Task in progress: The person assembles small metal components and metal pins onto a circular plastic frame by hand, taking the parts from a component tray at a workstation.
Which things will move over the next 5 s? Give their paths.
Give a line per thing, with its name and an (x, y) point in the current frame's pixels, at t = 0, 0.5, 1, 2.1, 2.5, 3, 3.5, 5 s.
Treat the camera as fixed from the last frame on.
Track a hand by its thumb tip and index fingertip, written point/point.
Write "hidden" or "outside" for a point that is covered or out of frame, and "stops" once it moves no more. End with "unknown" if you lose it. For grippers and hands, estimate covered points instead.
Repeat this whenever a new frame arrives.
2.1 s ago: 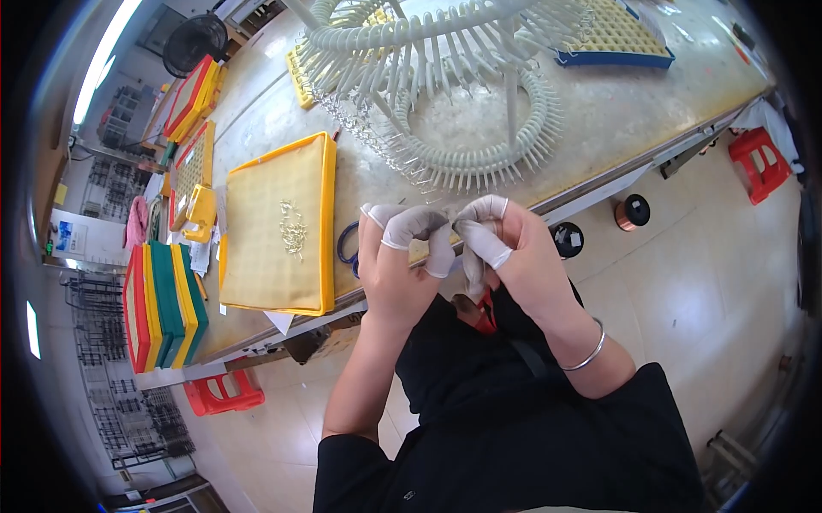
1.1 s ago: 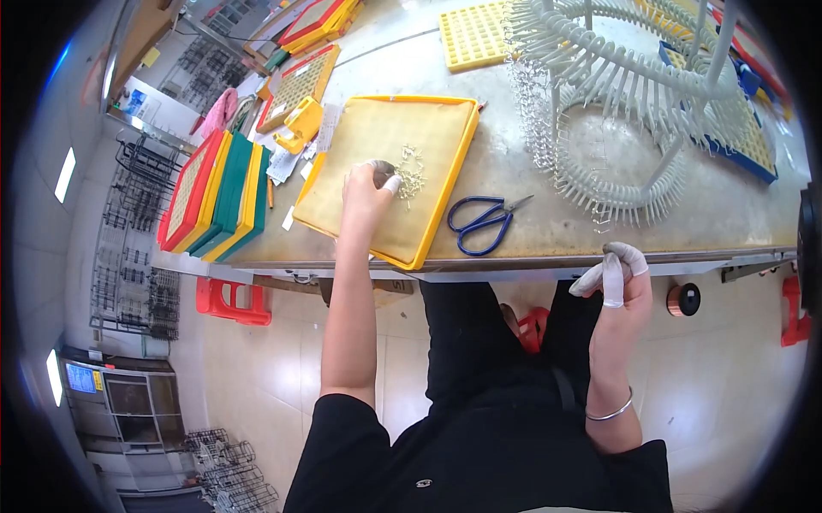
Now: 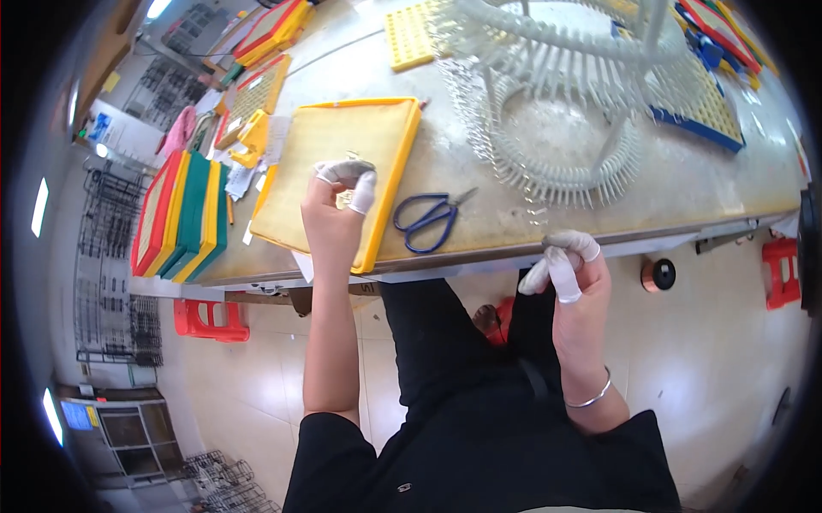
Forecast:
thin wire strung with metal pins: (529, 195) (517, 187) (511, 184) (513, 187) (523, 184) (542, 191) (543, 195) (509, 194)
left hand: (368, 182)/(362, 175) (514, 242)/(529, 233) (509, 236)/(526, 223) (507, 241)/(506, 224) (518, 238)/(518, 224) (322, 205)/(319, 198) (330, 194)/(323, 189) (499, 261)/(509, 247)
right hand: (548, 252)/(547, 242) (541, 257)/(552, 243) (541, 256)/(549, 244) (544, 252)/(545, 246) (548, 251)/(549, 245) (560, 245)/(557, 239) (562, 250)/(556, 240) (532, 264)/(529, 255)

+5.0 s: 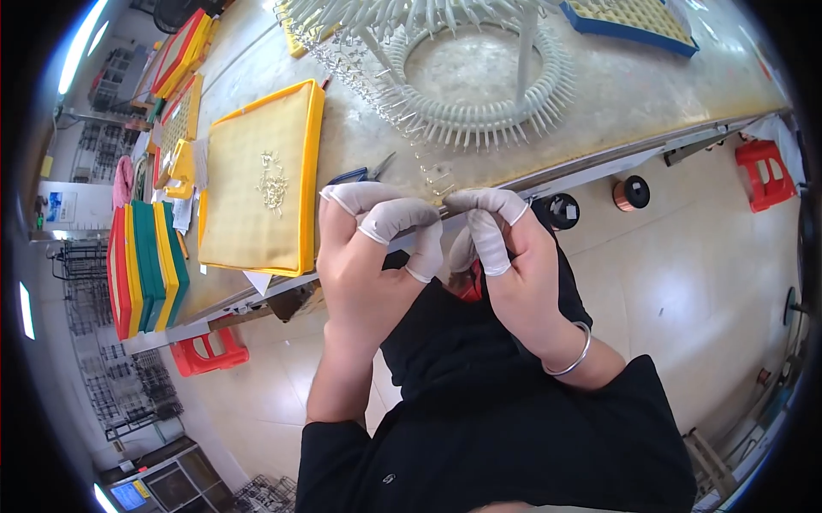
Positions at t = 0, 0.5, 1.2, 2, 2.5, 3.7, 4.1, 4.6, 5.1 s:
thin wire strung with metal pins: (419, 151) (419, 150) (416, 147) (418, 149) (462, 154) (426, 156) (424, 153) (432, 148) (467, 150)
left hand: (427, 228)/(429, 212) (431, 213)/(441, 201) (426, 208)/(437, 194) (323, 210)/(301, 211) (248, 192)/(244, 184) (446, 218)/(444, 210) (440, 214)/(447, 206) (449, 213)/(445, 203) (247, 210)/(241, 203)
right hand: (464, 223)/(460, 213) (466, 225)/(472, 210) (467, 214)/(471, 198) (467, 209)/(465, 205) (501, 209)/(493, 204) (473, 234)/(483, 215) (476, 226)/(482, 209) (482, 221)/(474, 227) (501, 207)/(505, 197)

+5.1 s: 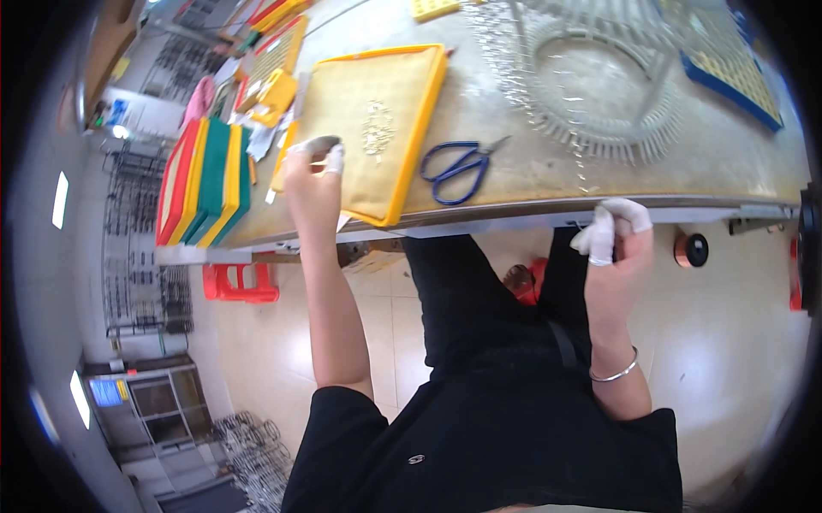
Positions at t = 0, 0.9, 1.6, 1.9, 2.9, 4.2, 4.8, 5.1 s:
thin wire strung with metal pins: (578, 154) (586, 149) (554, 158) (554, 164) (550, 151) (561, 146) (588, 162) (582, 161)
left hand: (341, 151)/(336, 143) (339, 156)/(337, 148) (539, 230)/(540, 220) (542, 246)/(546, 229) (546, 214)/(561, 205) (356, 168)/(349, 156) (369, 169)/(365, 161) (366, 172)/(361, 165)
right hand: (596, 215)/(601, 207) (598, 224)/(601, 216) (565, 239)/(572, 222) (569, 242)/(574, 231) (570, 241)/(581, 227) (578, 193)/(584, 188) (601, 223)/(598, 211) (599, 228)/(590, 213)

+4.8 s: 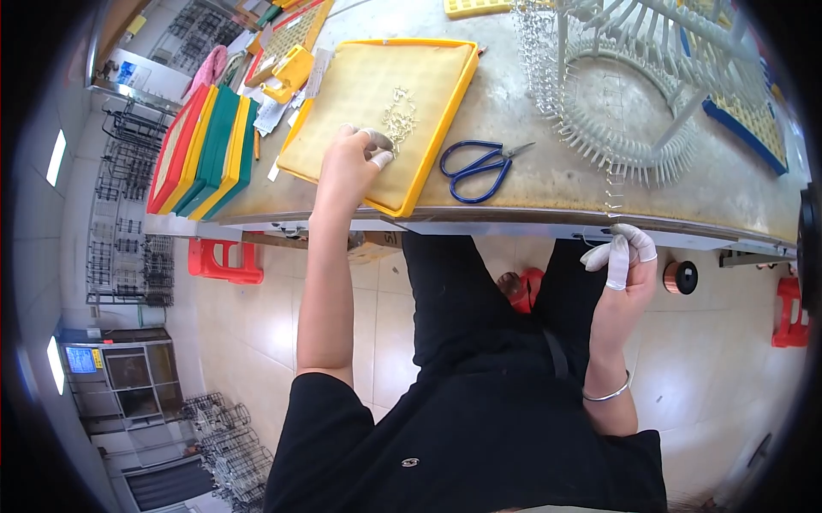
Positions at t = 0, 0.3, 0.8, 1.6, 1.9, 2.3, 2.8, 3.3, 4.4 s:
thin wire strung with metal pins: (613, 180) (607, 177) (600, 180) (588, 177) (591, 183) (581, 172) (582, 159) (580, 155) (570, 127)
small metal pin: hidden hidden (561, 251) (577, 260) (584, 263) hidden hidden hidden hidden
left hand: (387, 155)/(384, 147) (383, 157)/(379, 150) (542, 247)/(539, 241) (569, 262)/(567, 255) (572, 269)/(572, 251) (566, 251)/(580, 242) (568, 241)/(592, 229) (568, 235)/(586, 226) (444, 203)/(431, 195)
right hand: (618, 239)/(616, 228) (616, 244)/(609, 229) (601, 266)/(597, 252) (591, 269)/(592, 257) (594, 270)/(596, 258) (596, 266)/(597, 248) (592, 264)/(602, 251) (597, 242)/(603, 233) (591, 157)/(596, 161)

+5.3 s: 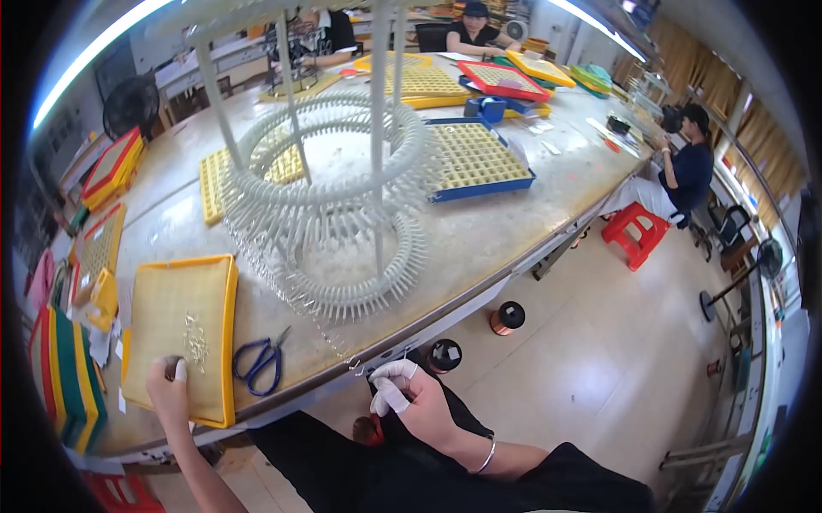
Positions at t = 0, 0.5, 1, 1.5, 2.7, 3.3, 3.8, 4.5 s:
thin wire strung with metal pins: (326, 336) (328, 323) (360, 326) (379, 318) (336, 327) (336, 323) (331, 319) (340, 281)
left hand: (182, 364)/(179, 360) (186, 357)/(183, 356) (183, 352)/(179, 348) (192, 343)/(188, 334) (357, 385)/(360, 372) (353, 378)/(359, 367) (350, 371)/(350, 362) (304, 380)/(291, 367)
right hand: (385, 382)/(381, 377) (382, 377)/(378, 372) (389, 377)/(383, 376) (411, 369)/(402, 367) (381, 389)/(385, 378) (379, 374)/(378, 365) (376, 373)/(374, 374) (356, 308)/(361, 305)

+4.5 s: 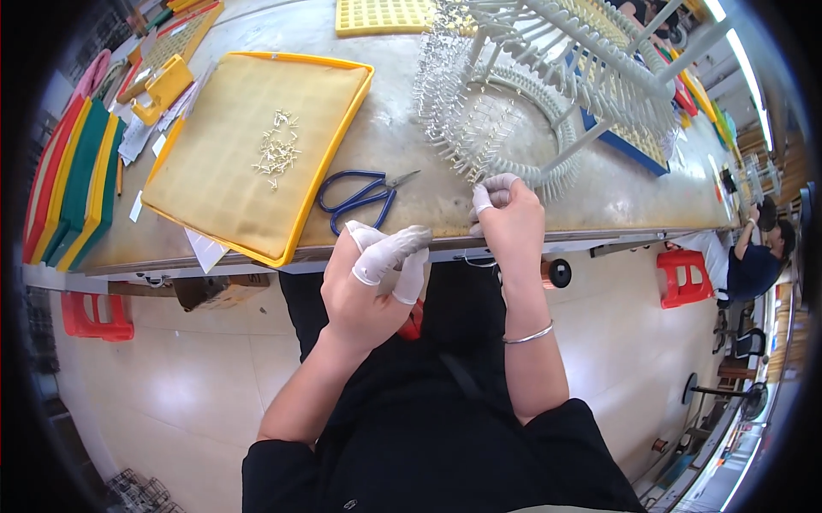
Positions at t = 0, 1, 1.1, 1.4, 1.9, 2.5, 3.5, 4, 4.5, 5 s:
thin wire strung with metal pins: (473, 154) (476, 152) (475, 151) (494, 170) (502, 204) (485, 201) (452, 182) (452, 187) (446, 181) (439, 184)
left hand: (413, 250)/(417, 229) (442, 264)/(448, 249) (443, 264)/(450, 248) (450, 272)/(454, 255) (471, 299)/(487, 292) (474, 284)/(473, 275) (461, 275)/(462, 271) (457, 272)/(453, 263) (452, 263)/(467, 271) (444, 264)/(440, 256)
right hand: (479, 190)/(482, 190) (478, 190)/(480, 191) (479, 189)/(481, 190) (479, 227)/(479, 227) (500, 295)/(491, 296) (494, 286)/(495, 282) (487, 277)/(488, 261) (479, 273)/(481, 259) (475, 270)/(476, 257) (468, 266)/(472, 254)

